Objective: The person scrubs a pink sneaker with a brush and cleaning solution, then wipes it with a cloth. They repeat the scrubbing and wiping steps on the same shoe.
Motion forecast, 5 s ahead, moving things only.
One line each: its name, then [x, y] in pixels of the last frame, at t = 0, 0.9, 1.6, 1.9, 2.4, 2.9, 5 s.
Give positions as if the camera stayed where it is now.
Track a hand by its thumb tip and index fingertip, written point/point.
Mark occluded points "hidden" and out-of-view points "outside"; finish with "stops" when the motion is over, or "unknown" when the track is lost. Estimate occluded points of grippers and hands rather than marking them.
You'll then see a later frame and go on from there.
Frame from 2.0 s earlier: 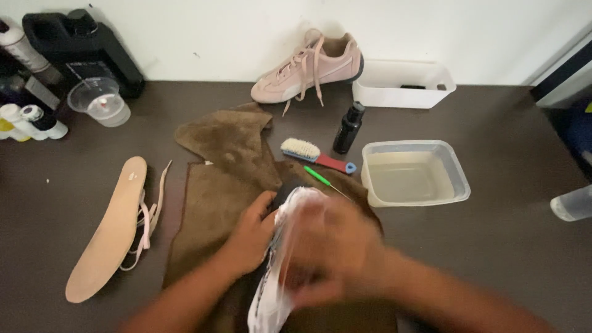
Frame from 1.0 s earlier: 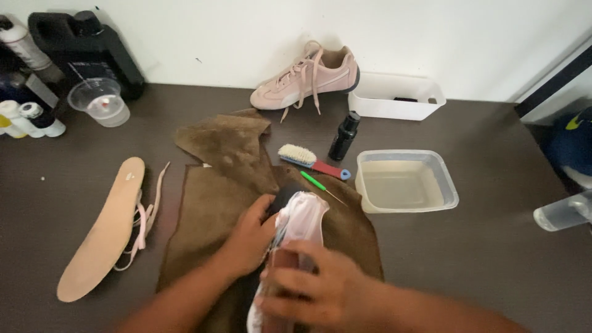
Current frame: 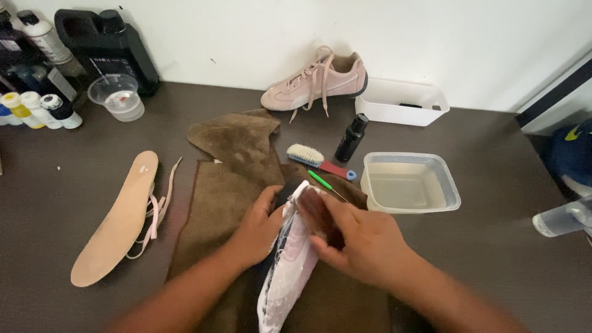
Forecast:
unlaced pink sneaker: [289, 257] [282, 263] [279, 265] [285, 261] [285, 261] [285, 260] [285, 254]
wooden shoe brush: [319, 217] [305, 232] [301, 242] [312, 211] [312, 204] [310, 205] [291, 291]
right hand: [315, 240]/[320, 194] [316, 265]/[294, 223] [292, 295]/[291, 232] [300, 264]/[302, 211] [298, 255]/[299, 207] [294, 255]/[301, 205] [311, 270]/[286, 251]

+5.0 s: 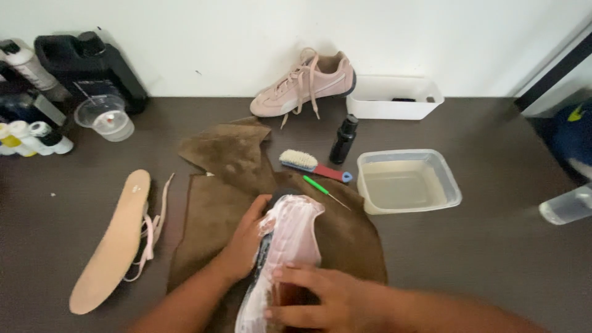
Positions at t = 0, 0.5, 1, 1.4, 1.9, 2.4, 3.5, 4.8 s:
wooden shoe brush: [285, 298] [298, 284] [320, 233] [303, 272] [317, 233] [318, 228] [297, 287] [297, 274]
left hand: [275, 216]/[282, 204] [279, 214]/[286, 202] [281, 218]/[290, 202] [278, 211]/[285, 200] [276, 210]/[282, 199] [269, 205]/[273, 192] [273, 206]/[280, 198] [277, 207]/[282, 200]
right hand: [304, 276]/[278, 257] [306, 309]/[296, 291] [312, 288]/[311, 239] [311, 315]/[294, 272] [311, 279]/[308, 228] [312, 273]/[317, 219] [305, 313]/[296, 295] [316, 308]/[285, 282]

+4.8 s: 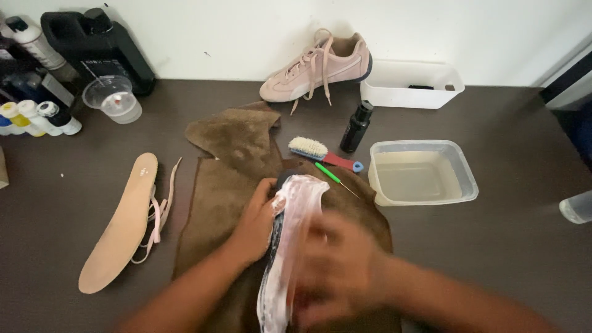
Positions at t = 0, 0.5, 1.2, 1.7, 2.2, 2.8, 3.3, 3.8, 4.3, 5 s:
unlaced pink sneaker: [285, 250] [291, 257] [297, 242] [290, 247] [287, 224] [295, 233] [291, 237] [292, 239] [287, 247] [286, 249]
wooden shoe brush: [300, 268] [313, 211] [288, 286] [337, 225] [370, 241] [321, 278] [309, 223] [316, 201] [307, 226] [296, 253]
left hand: [281, 198]/[286, 191] [286, 196]/[287, 193] [284, 199]/[287, 193] [275, 188]/[281, 184] [264, 166]/[267, 165] [279, 177]/[283, 172] [282, 180]/[287, 174] [283, 184]/[287, 176] [280, 188]/[285, 180] [287, 190]/[289, 182]
right hand: [318, 305]/[286, 275] [298, 264]/[295, 212] [284, 317]/[268, 306] [334, 278]/[344, 209] [372, 266]/[372, 218] outside/[323, 269] [297, 281]/[296, 225] [299, 251]/[302, 205] [293, 268]/[295, 220] [285, 291]/[280, 254]

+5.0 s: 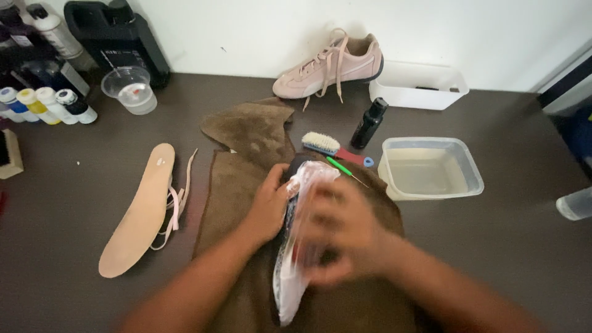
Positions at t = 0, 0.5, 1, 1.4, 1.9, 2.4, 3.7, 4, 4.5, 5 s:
unlaced pink sneaker: [292, 239] [298, 245] [299, 246] [299, 246] [278, 241] [275, 234] [287, 232] [287, 224] [294, 232] [295, 232]
wooden shoe brush: [309, 236] [330, 187] [340, 179] [346, 178] [318, 223] [305, 267] [320, 250] [301, 286] [304, 292] [306, 287]
left hand: [295, 182]/[296, 175] [294, 186]/[297, 179] [294, 190]/[301, 182] [293, 189]/[301, 179] [287, 184]/[293, 181] [283, 186]/[291, 180] [274, 182]/[277, 174] [271, 179]/[276, 172] [271, 178]/[279, 174] [274, 180]/[283, 172]
right hand: [298, 270]/[294, 236] [311, 235]/[313, 198] [316, 222]/[324, 178] [318, 220]/[327, 181] [301, 256]/[305, 223] [298, 304]/[292, 257] [318, 292]/[310, 245] [309, 323]/[298, 274] [330, 316]/[299, 280] [317, 321]/[298, 294]

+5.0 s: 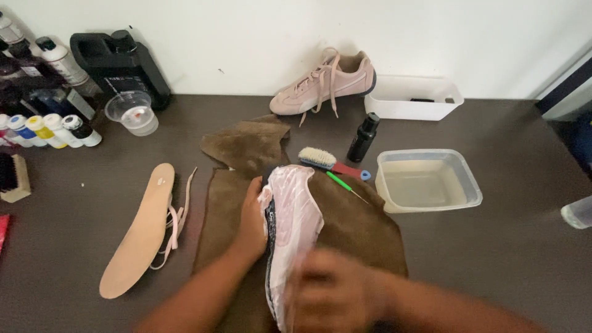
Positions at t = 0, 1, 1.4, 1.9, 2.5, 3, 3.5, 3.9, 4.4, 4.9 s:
wooden shoe brush: [298, 291] [323, 227] [308, 252] [311, 234] [286, 297] [286, 308] [288, 302] [280, 309] [285, 281] [298, 227]
right hand: [309, 324]/[290, 298] [315, 288]/[317, 230] [309, 305]/[304, 253] [307, 291]/[305, 235] outside/[280, 299] outside/[281, 327] outside/[284, 314] outside/[272, 323] [290, 319]/[275, 287] [281, 273]/[285, 240]

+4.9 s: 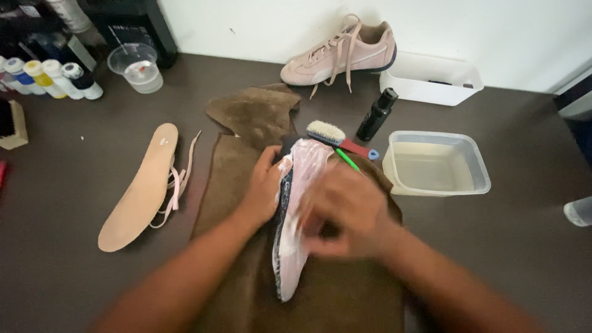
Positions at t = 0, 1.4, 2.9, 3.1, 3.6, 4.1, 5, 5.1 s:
unlaced pink sneaker: [292, 217] [304, 229] [289, 233] [296, 232] [293, 204] [295, 205] [292, 229] [303, 230]
wooden shoe brush: [314, 208] [339, 171] [326, 213] [341, 188] [314, 235] [315, 229] [319, 225] [341, 176]
left hand: [286, 162]/[291, 157] [296, 171]/[297, 162] stops
right hand: [295, 254]/[300, 220] [316, 207]/[323, 175] [315, 249]/[310, 211] [324, 220]/[324, 184] [305, 273]/[299, 236] [302, 260]/[299, 225] [307, 264]/[306, 230] [316, 214]/[323, 182]

